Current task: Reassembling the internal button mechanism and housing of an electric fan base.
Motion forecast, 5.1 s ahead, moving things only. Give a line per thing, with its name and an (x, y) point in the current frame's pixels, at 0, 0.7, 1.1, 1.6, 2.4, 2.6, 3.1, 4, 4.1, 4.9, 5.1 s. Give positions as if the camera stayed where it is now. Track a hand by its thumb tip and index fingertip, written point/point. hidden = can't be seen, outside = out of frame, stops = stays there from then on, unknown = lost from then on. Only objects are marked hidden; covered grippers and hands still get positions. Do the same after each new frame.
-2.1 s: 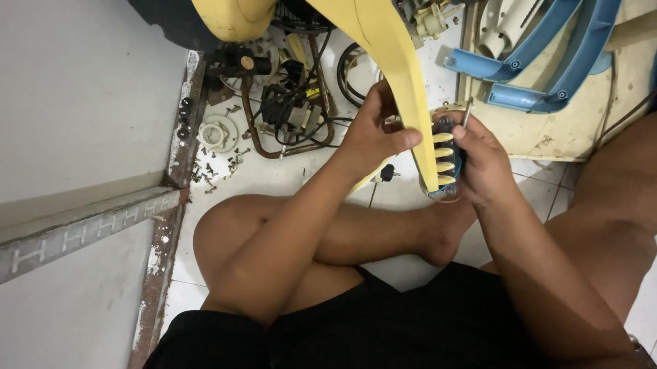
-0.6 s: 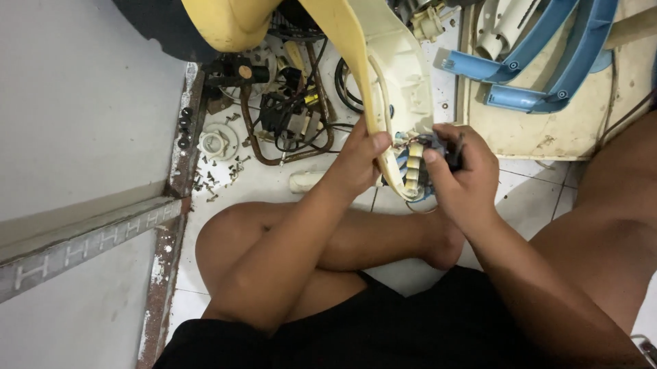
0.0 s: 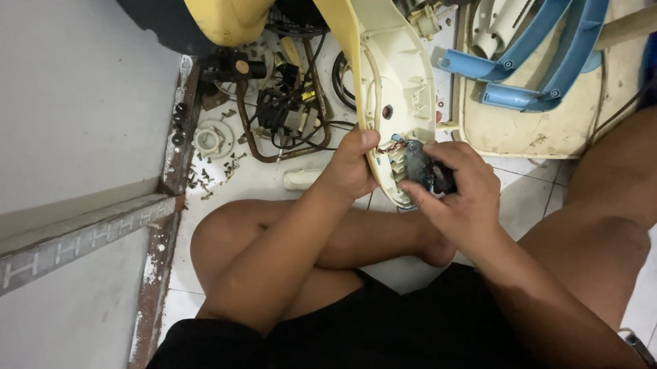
switch assembly with four yellow buttons: (415, 167) (409, 168) (436, 179) (440, 174) (453, 169) (463, 168) (459, 165) (463, 167) (459, 165) (457, 157) (458, 155)
black-handled screwdriver: (441, 178) (439, 174) (477, 189) (461, 178) (466, 166) (474, 160) (470, 161) (477, 156) (476, 156) stops
left hand: (374, 142)/(404, 117) (372, 131)/(401, 112) (359, 94)/(404, 98) (378, 131)/(387, 102) (369, 108)/(393, 110) (371, 98)/(393, 107) (369, 97)/(377, 114) (371, 95)/(386, 113) (372, 97)/(389, 108) stops
right hand: (402, 181)/(424, 146) (393, 178)/(413, 147) (436, 188)/(472, 163) (464, 163)/(444, 133) (444, 185)/(448, 124) (459, 172)/(464, 120) (449, 179)/(459, 116) (488, 164)/(463, 113) (469, 175)/(463, 113) (455, 181)/(478, 95) (436, 180)/(491, 92)

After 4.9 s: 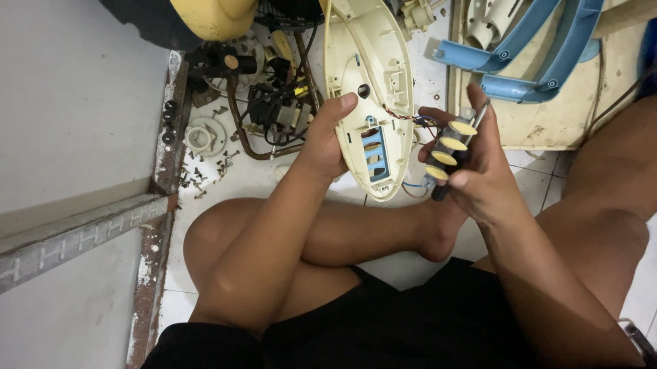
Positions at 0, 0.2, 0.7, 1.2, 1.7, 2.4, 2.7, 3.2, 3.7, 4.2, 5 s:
yellow fan housing with control panel: (369, 80) (368, 79) (370, 79) (370, 79) (371, 79) (371, 81) (372, 80) (375, 81) (384, 79) (391, 80) (398, 90)
switch assembly with four yellow buttons: (450, 150) (451, 148) (457, 152) (452, 154) (456, 155) (454, 148) (449, 143) (440, 147) (411, 152) (405, 151) (411, 172)
black-handled screwdriver: (466, 146) (466, 144) (477, 137) (477, 142) (479, 136) (475, 141) (468, 140) (471, 148) (441, 162) (432, 164) (458, 155)
left hand: (354, 93)/(375, 99) (356, 90)/(377, 96) (358, 89)/(373, 99) (352, 84)/(383, 93) (355, 88)/(379, 98) (354, 91)/(382, 93) (356, 90)/(384, 90) (364, 92)/(385, 89) (389, 107)/(387, 104) (397, 119)/(396, 107) (393, 142)/(395, 124)
right hand: (447, 175)/(471, 86) (429, 174)/(483, 83) (458, 157)/(458, 105) (471, 147)/(452, 108) (460, 155)/(452, 113) (471, 143)/(459, 107) (446, 156)/(460, 99) (421, 169)/(459, 107) (394, 176)/(420, 124) (391, 171)/(415, 126) (429, 154)/(430, 154)

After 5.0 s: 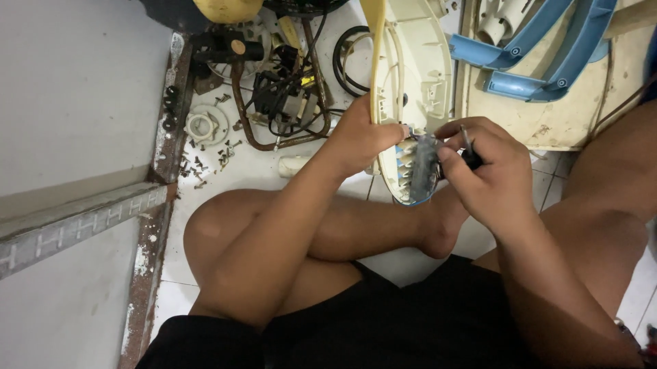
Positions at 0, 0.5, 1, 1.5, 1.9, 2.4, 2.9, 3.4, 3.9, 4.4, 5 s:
yellow fan housing with control panel: (411, 82) (416, 88) (406, 86) (403, 87) (404, 88) (404, 86) (405, 82) (407, 82) (408, 81) (409, 83) (407, 69)
switch assembly with four yellow buttons: (421, 168) (417, 181) (425, 168) (417, 167) (419, 166) (420, 161) (416, 158) (417, 159) (419, 155) (421, 156) (432, 136)
black-handled screwdriver: (470, 152) (453, 143) (479, 133) (464, 134) (462, 146) (455, 188) (448, 188) (447, 189) (451, 182) (454, 177) (456, 173)
left hand: (403, 137)/(405, 118) (408, 142)/(415, 122) (404, 135)/(410, 113) (411, 132)/(408, 112) (414, 134)/(412, 106) (410, 135)/(407, 102) (410, 125)/(402, 94) (412, 129)/(405, 97) (404, 129)/(397, 88) (422, 144)/(411, 94) (450, 159)/(378, 86)
right hand: (440, 150)/(441, 150) (441, 169)/(430, 143) (462, 132)/(468, 125) (438, 131)/(440, 125) (429, 157)/(451, 136) (436, 177)/(441, 150) (422, 172)/(432, 157) (425, 171)/(432, 151) (432, 168)/(437, 144) (431, 170)/(441, 151) (429, 168)/(460, 140)

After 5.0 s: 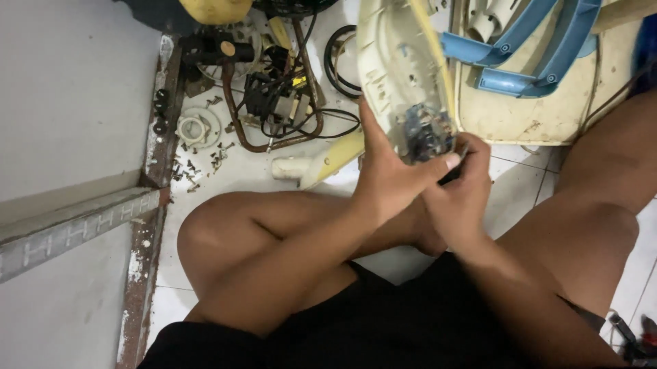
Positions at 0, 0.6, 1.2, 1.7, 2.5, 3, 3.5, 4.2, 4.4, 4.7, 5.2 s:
yellow fan housing with control panel: (402, 67) (370, 68) (395, 68) (412, 67) (404, 63) (396, 63) (383, 60) (383, 58) (388, 58) (389, 62) (435, 56)
switch assembly with four yellow buttons: (427, 135) (403, 163) (412, 147) (422, 152) (418, 142) (417, 139) (414, 136) (415, 131) (417, 134) (415, 145) (388, 118)
black-handled screwdriver: (452, 172) (447, 178) (441, 184) (447, 168) (444, 173) (439, 173) (445, 179) (436, 167) (436, 165) (428, 156) (449, 176)
left hand: (445, 159)/(373, 85) (412, 130)/(375, 89) (390, 140)/(417, 91) (405, 155)/(424, 91) (407, 148)/(403, 80) (404, 141)/(400, 78) (401, 135)/(402, 80) (399, 134)/(403, 82) (403, 136)/(407, 84) (405, 139)/(404, 80) (414, 120)/(392, 64)
right hand: (424, 167)/(455, 139) (379, 193)/(412, 144) (397, 192)/(416, 134) (405, 194)/(427, 123) (388, 190)/(423, 132) (389, 189)/(419, 131) (386, 185)/(420, 158) (393, 182)/(418, 122) (396, 183)/(418, 116) (392, 180)/(421, 104) (454, 135)/(444, 87)

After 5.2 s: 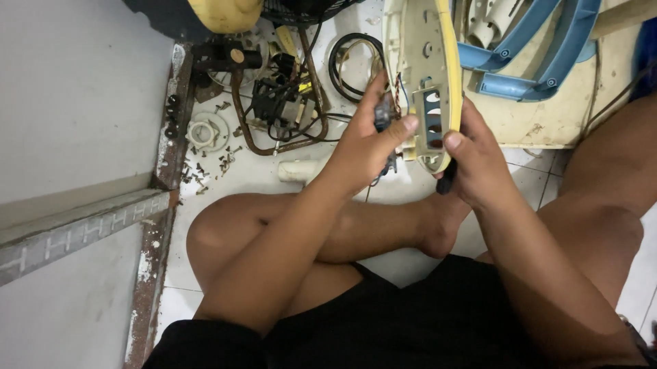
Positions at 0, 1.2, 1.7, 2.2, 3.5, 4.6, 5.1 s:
yellow fan housing with control panel: (423, 62) (417, 47) (416, 56) (408, 58) stops
switch assembly with four yellow buttons: (385, 123) (323, 59) (379, 76) (390, 74) (400, 85) (401, 96) (399, 94)
black-handled screwdriver: (447, 178) (477, 145) (485, 123) (428, 115) (437, 101) (436, 117) (435, 116)
left hand: (410, 124)/(388, 72) (345, 64)/(321, 53) (355, 69)/(355, 49) (363, 71)/(368, 55) (369, 107)/(372, 60) (390, 113)/(381, 68) (388, 120)/(386, 60)
right hand: (449, 138)/(439, 92) (462, 139)/(456, 112) (456, 141)/(477, 109) (425, 78)/(406, 81) (411, 111)/(432, 87) (404, 120)/(433, 99) (412, 119)/(434, 100)

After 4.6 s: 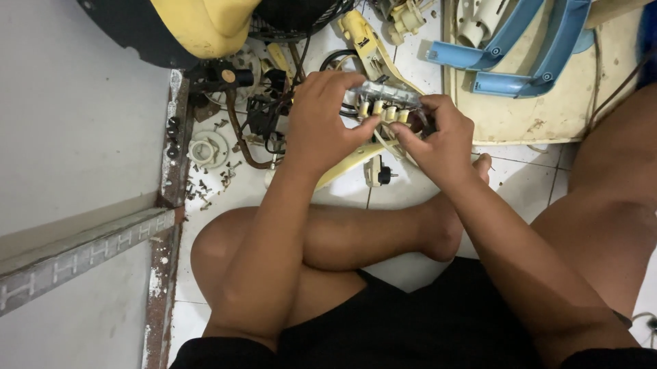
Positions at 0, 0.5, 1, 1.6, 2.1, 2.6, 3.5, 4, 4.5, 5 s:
black-handled screwdriver: (425, 120) (424, 119) (434, 120) (434, 122) (435, 119) (437, 119) (433, 102) (433, 101) (433, 93) (440, 89)
left hand: (377, 120)/(362, 77) (375, 127)/(364, 70) (370, 117)/(364, 81) (374, 120)/(366, 82) (371, 125)/(365, 80) (377, 124)/(363, 85) (372, 106)/(370, 86) (361, 101)/(370, 88) (357, 98)/(365, 84) (361, 101)/(366, 79)
right hand: (394, 125)/(421, 103) (402, 124)/(422, 103) (401, 122)/(431, 97) (402, 123)/(429, 101) (406, 124)/(432, 100) (409, 119)/(431, 99) (415, 110)/(427, 105) (410, 108)/(429, 97) (426, 102)/(426, 97) (424, 98)/(423, 87)

